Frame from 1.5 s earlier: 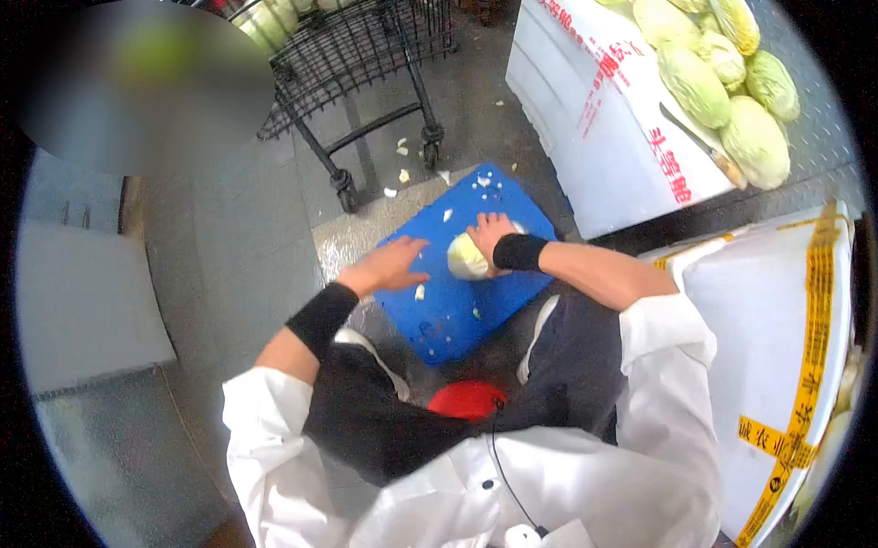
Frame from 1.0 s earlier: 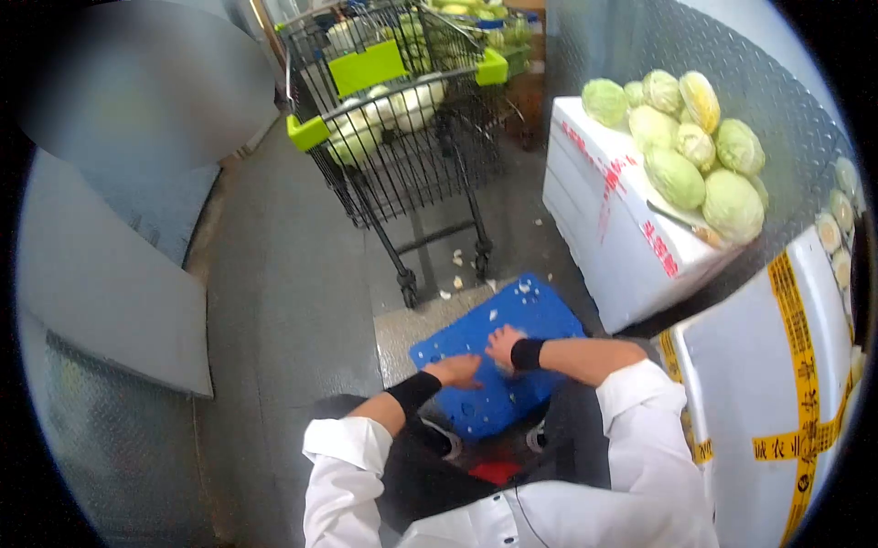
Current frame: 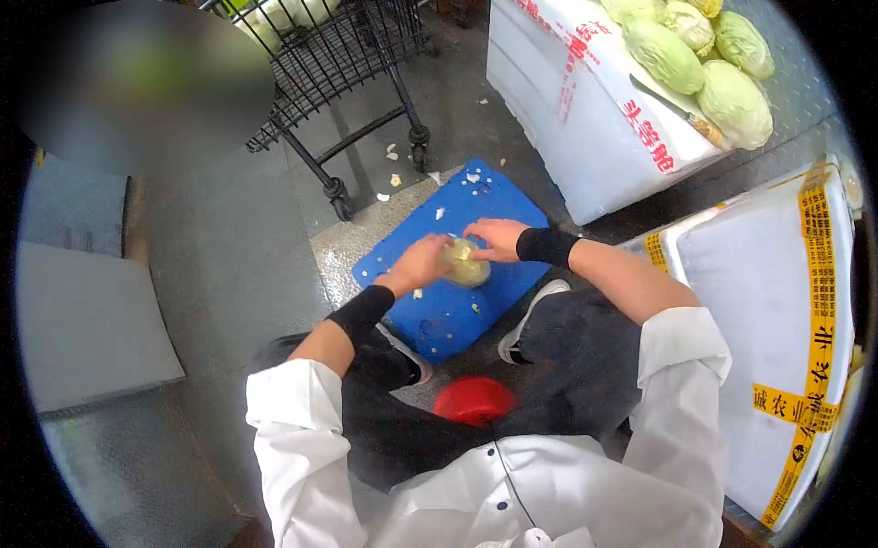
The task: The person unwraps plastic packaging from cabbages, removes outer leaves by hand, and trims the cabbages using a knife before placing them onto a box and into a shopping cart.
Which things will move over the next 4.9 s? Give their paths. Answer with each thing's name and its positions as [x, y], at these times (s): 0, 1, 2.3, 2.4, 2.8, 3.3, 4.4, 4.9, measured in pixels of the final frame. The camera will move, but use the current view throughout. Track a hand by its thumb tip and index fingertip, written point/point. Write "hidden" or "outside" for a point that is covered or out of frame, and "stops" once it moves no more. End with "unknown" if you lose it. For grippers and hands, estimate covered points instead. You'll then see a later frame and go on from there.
left hand: [451, 266]/[449, 247] [438, 252]/[441, 243] [437, 252]/[435, 249] [440, 252]/[437, 248] [447, 256]/[442, 249] [439, 255]/[439, 256] [443, 262]/[436, 253] [447, 268]/[441, 252]
right hand: [474, 259]/[468, 239] [458, 250]/[456, 245] [451, 240]/[454, 235] [451, 234]/[455, 228] [456, 246]/[458, 239] [444, 256]/[462, 248] [455, 247]/[462, 242] [459, 247]/[462, 243]

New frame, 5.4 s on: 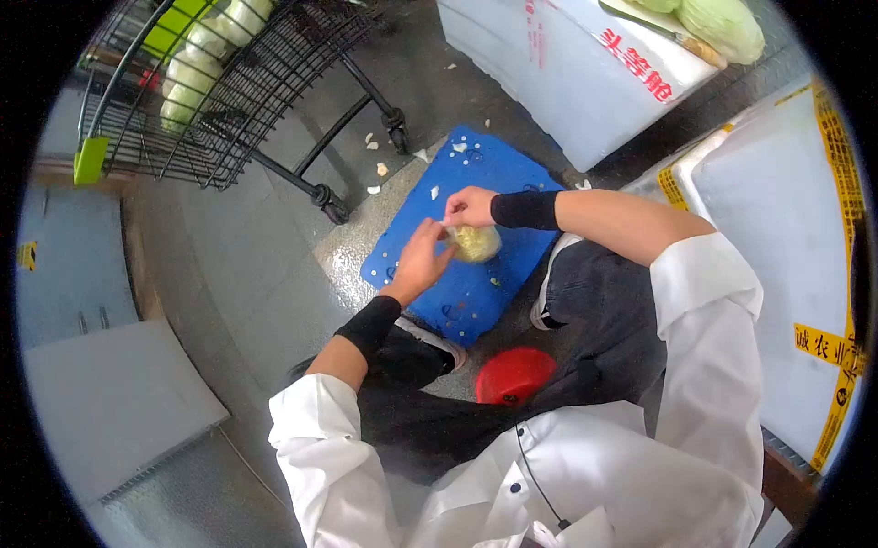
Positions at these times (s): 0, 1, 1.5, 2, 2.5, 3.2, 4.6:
left hand: [452, 248]/[444, 235] [448, 231]/[447, 226] [439, 232]/[433, 226] [447, 243]/[438, 244] [442, 243]/[436, 244] stops
right hand: [444, 223]/[449, 222] [469, 224]/[463, 213] [464, 228]/[467, 218] [473, 231]/[477, 222] [449, 227]/[456, 219] [462, 234]/[459, 228] [461, 219]/[463, 208]

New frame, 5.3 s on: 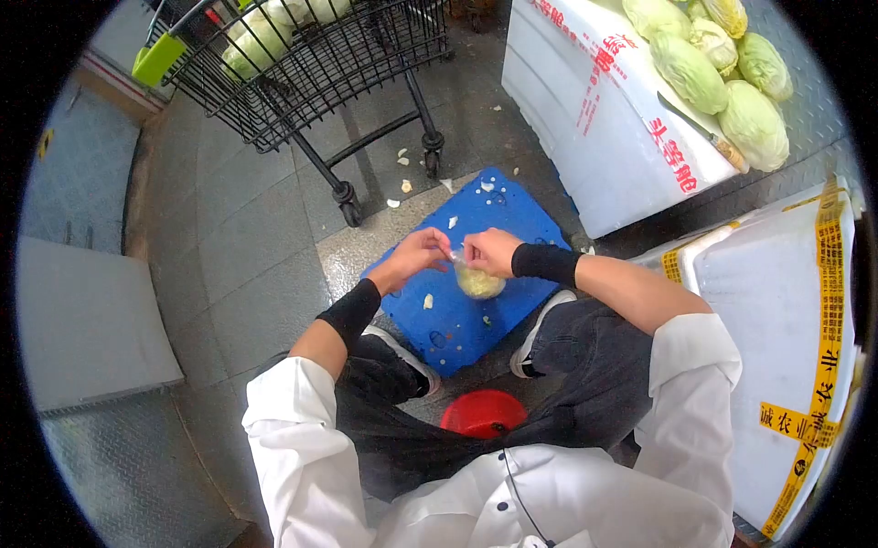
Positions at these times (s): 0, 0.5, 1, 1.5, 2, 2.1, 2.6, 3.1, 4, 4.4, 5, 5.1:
pale yellow napa cabbage: [480, 277] [478, 276] [480, 276] [479, 275] [479, 275] [478, 273] [488, 266] [487, 268] [462, 256] [454, 258] [461, 258] [463, 258]
clear plastic wrap: [476, 271] [478, 271] [482, 272] [484, 278] [480, 275] [481, 272] [494, 265] [493, 266] [467, 237] [461, 242] stops
left hand: [450, 255]/[451, 246] [461, 267]/[456, 261] [460, 264]/[454, 260] [455, 259]/[445, 257] [457, 263]/[450, 264] [453, 259]/[445, 260] [458, 258]/[447, 251] [488, 287]/[480, 241] [457, 259]/[436, 227] [449, 257]/[427, 226] [454, 251]/[425, 224] [458, 252]/[426, 227]
right hand: [471, 265]/[472, 258] [495, 263]/[494, 254] [504, 270]/[521, 261] [513, 291]/[526, 292] [490, 296]/[511, 296] [500, 301]/[516, 298] [538, 271]/[544, 261] [512, 263]/[524, 259] [473, 271]/[481, 256] [478, 259]/[483, 257] [452, 237]/[465, 236] [446, 257]/[467, 242]

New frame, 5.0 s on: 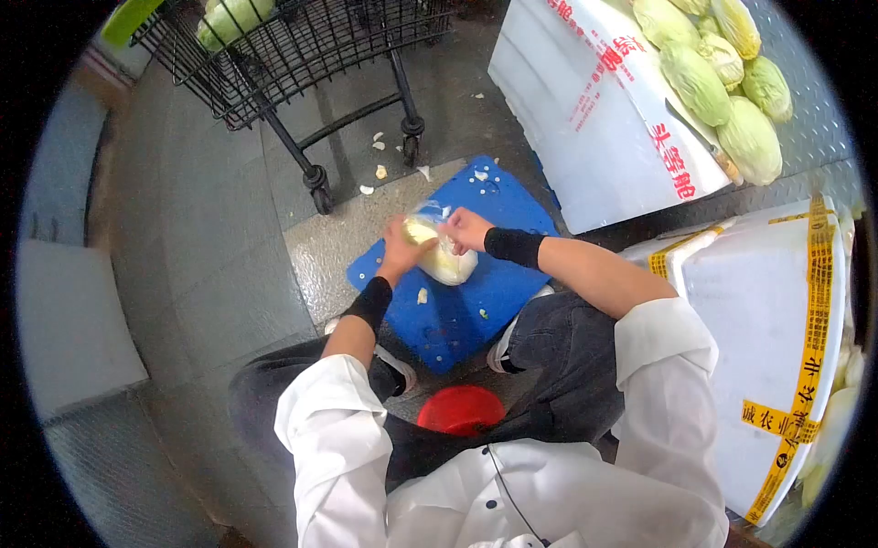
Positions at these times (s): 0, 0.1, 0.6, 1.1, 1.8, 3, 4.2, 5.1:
pale yellow napa cabbage: [442, 251] [443, 251] [444, 249] [436, 255] [431, 254] [424, 250] [349, 200] [446, 261]
clear plastic wrap: [443, 236] [443, 234] [451, 237] [456, 257] [466, 243] [483, 243] [493, 219] [504, 209]
left hand: [434, 243]/[403, 213] [438, 244]/[404, 216] [443, 240]/[407, 214] [438, 259]/[405, 250] [398, 264]/[391, 267] [440, 242]/[401, 234] [360, 197]/[316, 198] [465, 272]/[418, 236]
right hand: [435, 229]/[448, 228] [429, 250]/[450, 234] [466, 254]/[477, 247] [464, 252]/[472, 252] [497, 223]/[499, 220] [540, 232]/[547, 237] [582, 195]/[580, 197] [497, 240]/[502, 229]

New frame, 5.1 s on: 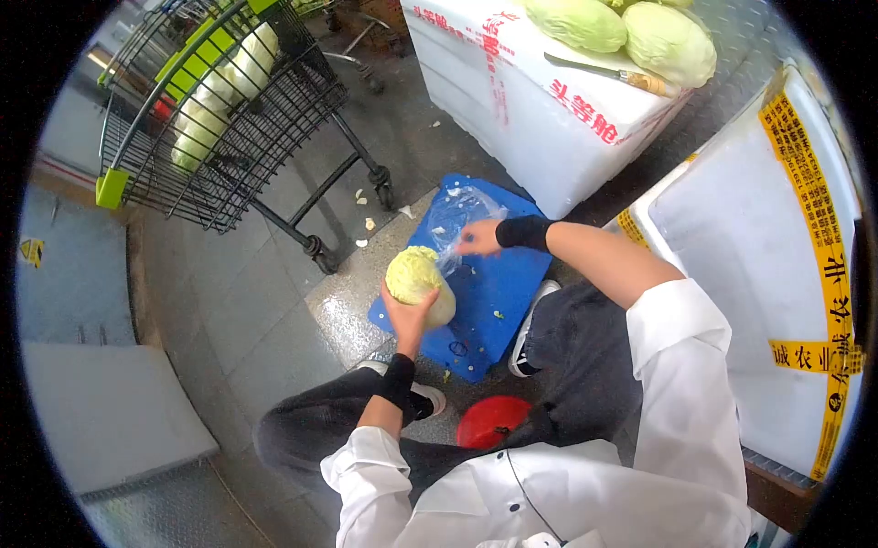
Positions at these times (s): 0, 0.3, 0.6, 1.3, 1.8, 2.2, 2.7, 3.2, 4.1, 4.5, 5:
pale yellow napa cabbage: [420, 286] [435, 291] [431, 295] [443, 294] [436, 288] [434, 281] [408, 292] [414, 291] [409, 295] [404, 301] [436, 300]
outer cabbage leaf: hidden hidden hidden hidden [458, 340] [482, 310] [477, 298] [496, 311] [485, 283] [480, 276] [456, 262]
left hand: [437, 292]/[391, 272] [456, 304]/[406, 275] [433, 295]/[407, 273] [437, 266]/[429, 257] [417, 263]/[412, 257] [445, 270]/[411, 252] [401, 283]/[374, 270] [410, 280]/[377, 270] [398, 289]/[374, 281] [396, 300]/[369, 285] [428, 284]/[422, 265]
right hand: [452, 255]/[464, 243] [437, 289]/[415, 256] [444, 286]/[429, 269] [455, 306]/[447, 287] [485, 345]/[474, 338] [513, 302]/[509, 296] [512, 277]/[507, 271] [483, 315]/[465, 296] [487, 313]/[478, 308] [495, 310]/[482, 307] [431, 279]/[425, 259]

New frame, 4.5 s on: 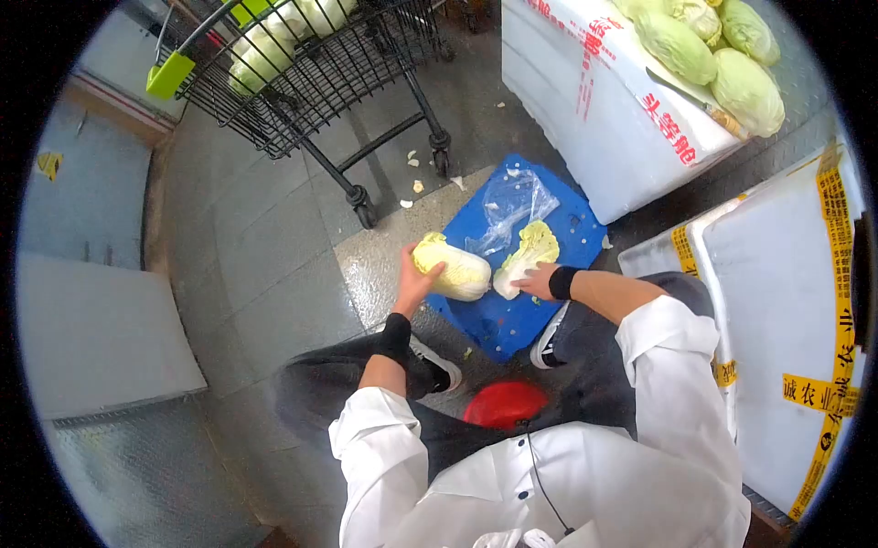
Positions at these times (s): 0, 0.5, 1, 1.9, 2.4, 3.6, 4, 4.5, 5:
pale yellow napa cabbage: [451, 267] [488, 272] [493, 267] [493, 269] [469, 269] [461, 268] [518, 251] [561, 280] [470, 239]
outer cabbage leaf: [525, 259] [521, 241] stops
outer cabbage leaf: hidden hidden hidden hidden [525, 288] [528, 255] [570, 243] stops
outer cabbage leaf: hidden hidden [446, 275] hidden hidden hidden [470, 212] [515, 207] [523, 237]
left hand: [444, 265]/[417, 244] [485, 254]/[481, 235] [430, 250]/[418, 237] [469, 255]/[474, 243] [445, 258]/[439, 243] [459, 255]/[438, 237] [525, 271]/[526, 225] [559, 301]/[575, 260] [470, 236]/[440, 214]
right hand: [533, 295]/[520, 291] [487, 250]/[483, 229] [497, 247]/[499, 228] [513, 250]/[512, 240] [537, 282]/[527, 279] [535, 247]/[527, 244] [495, 191]/[492, 200] [520, 220]/[526, 217] [544, 246]/[547, 252]

